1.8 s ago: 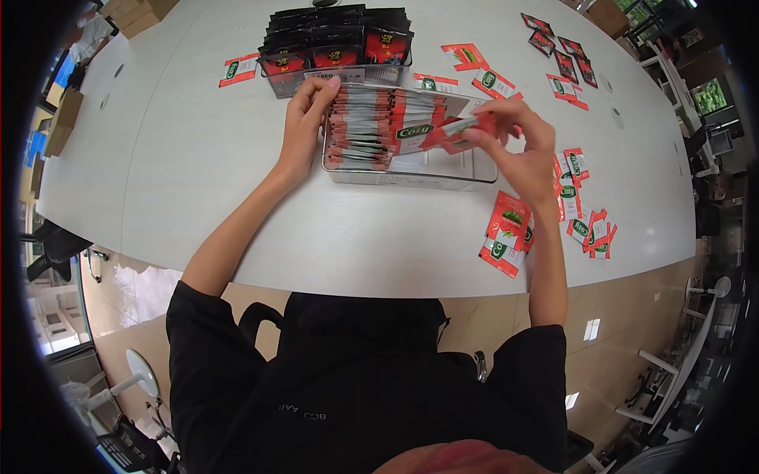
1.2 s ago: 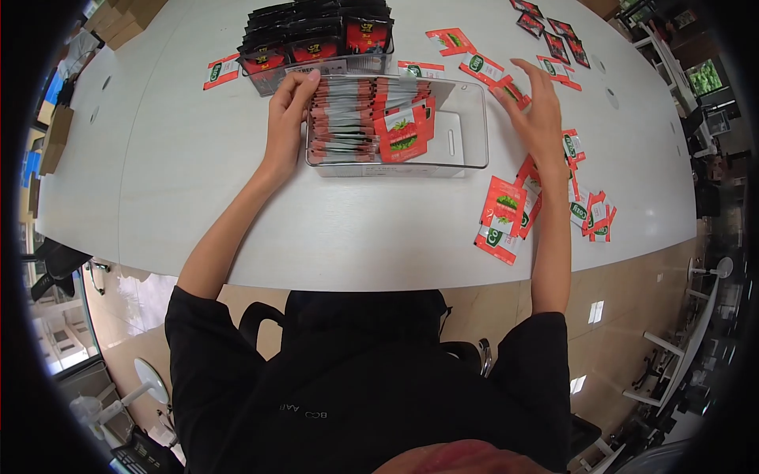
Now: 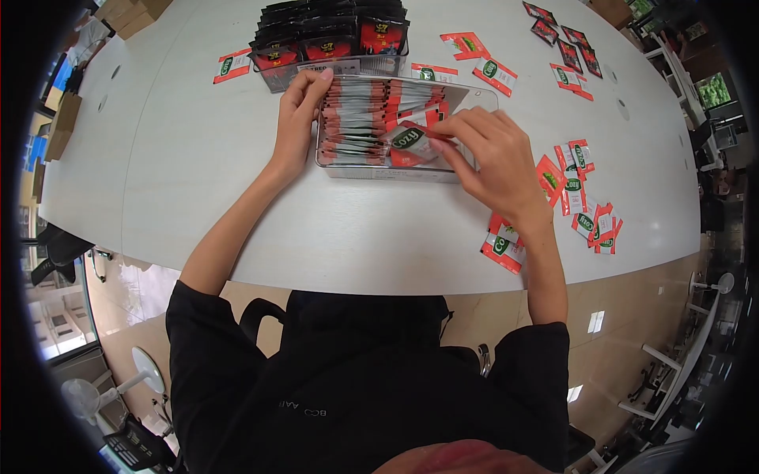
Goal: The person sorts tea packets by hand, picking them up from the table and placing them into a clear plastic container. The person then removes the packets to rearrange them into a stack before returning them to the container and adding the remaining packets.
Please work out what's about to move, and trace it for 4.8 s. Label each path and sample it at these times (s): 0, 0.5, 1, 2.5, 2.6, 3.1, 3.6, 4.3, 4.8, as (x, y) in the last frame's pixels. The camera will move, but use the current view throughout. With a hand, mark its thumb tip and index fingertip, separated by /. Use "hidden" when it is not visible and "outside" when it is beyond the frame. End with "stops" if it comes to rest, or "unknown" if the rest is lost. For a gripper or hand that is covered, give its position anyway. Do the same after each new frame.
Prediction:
red Cozy tea packet: (405, 154) (405, 154) (405, 154) (405, 154) (405, 154) (405, 154) (405, 154) (407, 160) (421, 149)
red Cozy tea packet: (412, 142) (443, 145) (438, 153) (442, 158) (442, 159) (445, 160) hidden hidden hidden
red Cozy tea packet: (412, 125) (412, 125) (412, 125) (412, 125) (412, 125) (432, 108) (440, 149) hidden hidden
right hand: (448, 138)/(446, 125) (445, 138)/(457, 86) (449, 160)/(449, 137) (444, 148)/(448, 141) (445, 150)/(448, 141) (474, 124)/(463, 116) (442, 146)/(444, 131) (442, 170)/(443, 161) (446, 156)/(445, 138)

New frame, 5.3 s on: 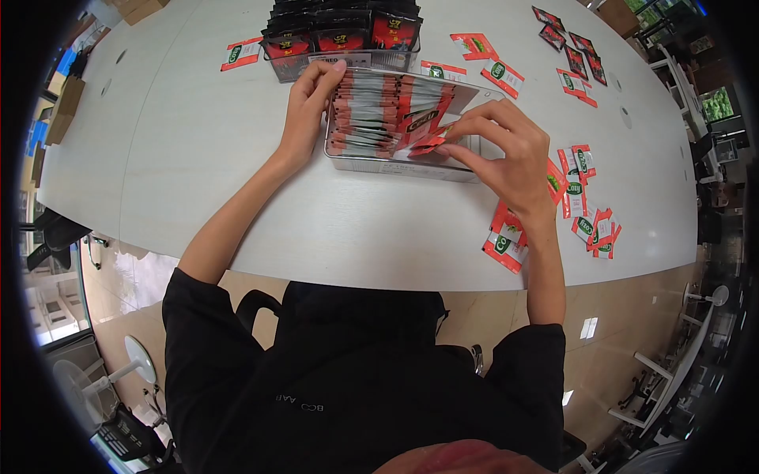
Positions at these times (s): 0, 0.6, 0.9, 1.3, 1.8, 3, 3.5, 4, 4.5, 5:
red Cozy tea packet: (427, 145) (423, 125) (428, 126) (421, 123) (410, 123) (414, 142) (424, 152) (418, 155) (434, 132) (438, 132)
left hand: (339, 66)/(344, 83) (339, 66)/(342, 79) (325, 63)/(327, 73) (382, 125)/(367, 105) (386, 134)/(390, 119) (387, 157)/(389, 146) (395, 159)/(385, 136) (388, 152)/(386, 141) (392, 145)/(384, 137) (403, 134)/(404, 117)
right hand: (449, 146)/(458, 137) (442, 136)/(443, 127) (445, 137)/(445, 125) (445, 137)/(441, 121) (429, 163)/(419, 145) (445, 158)/(461, 123) (438, 169)/(440, 145) (437, 168)/(442, 132) (477, 133)/(475, 121) (468, 132)/(465, 122)

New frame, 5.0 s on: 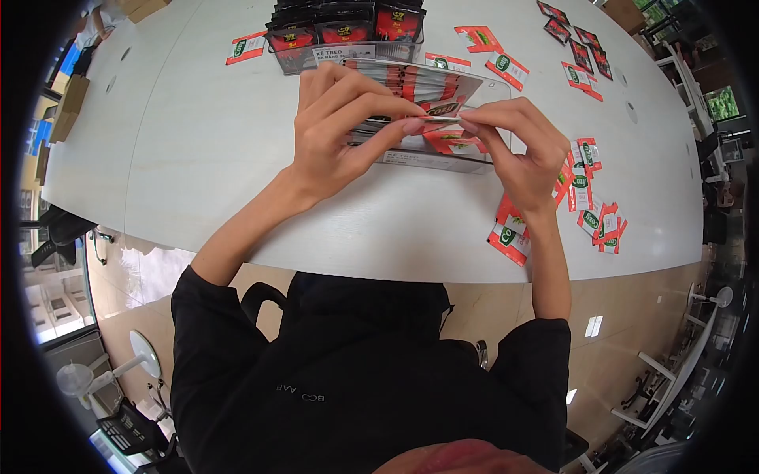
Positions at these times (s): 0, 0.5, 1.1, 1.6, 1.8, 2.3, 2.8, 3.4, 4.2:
red Cozy tea packet: (441, 120) (471, 93) (464, 115) (432, 123) (431, 123) hidden hidden hidden hidden
left hand: (406, 123)/(407, 106) (439, 101)/(440, 88) (432, 104)/(422, 91) (401, 121)/(396, 103) (400, 120)/(406, 96) (416, 130)/(441, 91) (429, 131)/(432, 87) outside (244, 62)/(235, 44)
right hand: (472, 121)/(468, 111) (502, 100)/(501, 89) (496, 107)/(502, 96) (464, 115)/(460, 98) (470, 114)/(465, 98) (512, 155)/(492, 134) (459, 134)/(458, 121) (527, 80)/(531, 65) (505, 98)/(515, 72)

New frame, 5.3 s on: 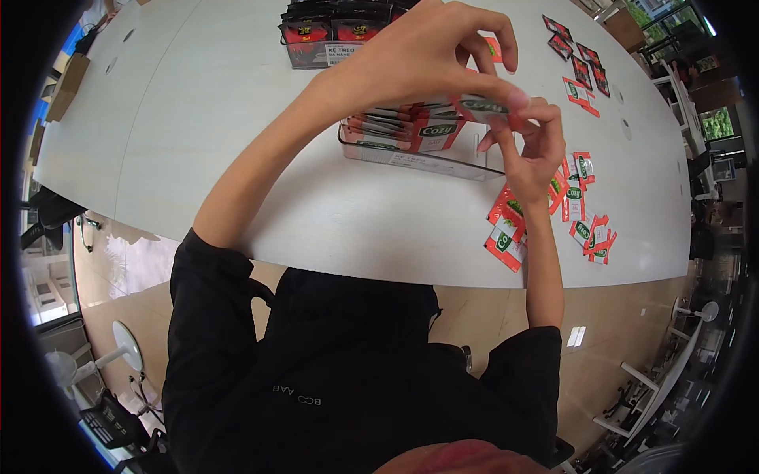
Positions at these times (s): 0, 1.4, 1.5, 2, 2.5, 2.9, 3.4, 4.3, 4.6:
red Cozy tea packet: (484, 108) (450, 141) (442, 141) (442, 141) (442, 141) (442, 141) (442, 141) hidden hidden
red Cozy tea packet: (557, 185) (557, 185) (557, 185) (553, 185) (550, 186) (543, 176) (532, 107) (446, 145) (449, 147)
left hand: (511, 108)/(499, 68) (426, 113)/(419, 102) (421, 111)/(417, 102) (446, 108)/(439, 81) (480, 113)/(470, 76) (487, 122)/(484, 86) (519, 86)/(492, 92) (434, 121)/(438, 91) (458, 121)/(452, 82)
right hand: (492, 123)/(513, 107) (476, 132)/(481, 130) (468, 140)/(475, 136) (504, 111)/(503, 104) (550, 171)/(556, 151) (556, 178)/(558, 161) (531, 120)/(540, 114) (473, 138)/(471, 129) (533, 117)/(535, 122)

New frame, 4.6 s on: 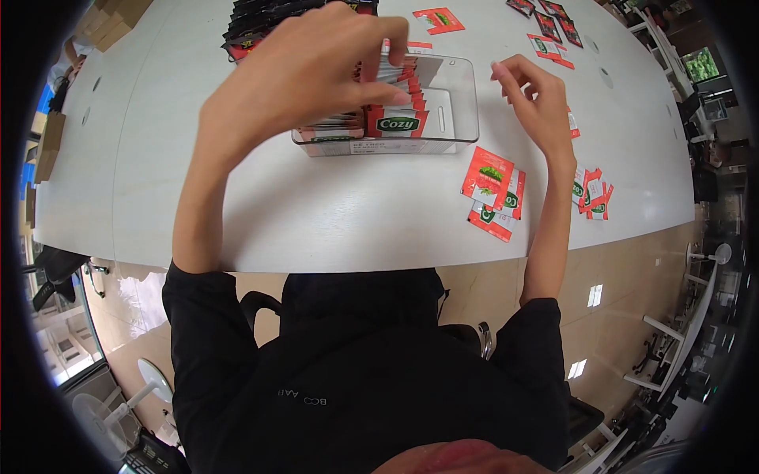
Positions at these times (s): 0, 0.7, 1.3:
pair of red Cozy tea packets: (489, 179) (506, 181) (501, 41)
left hand: (399, 97)/(386, 59) (393, 73)/(370, 30) (447, 90)/(440, 53)
right hand: (492, 77)/(497, 83) (499, 195)/(530, 169) (503, 52)/(524, 42)

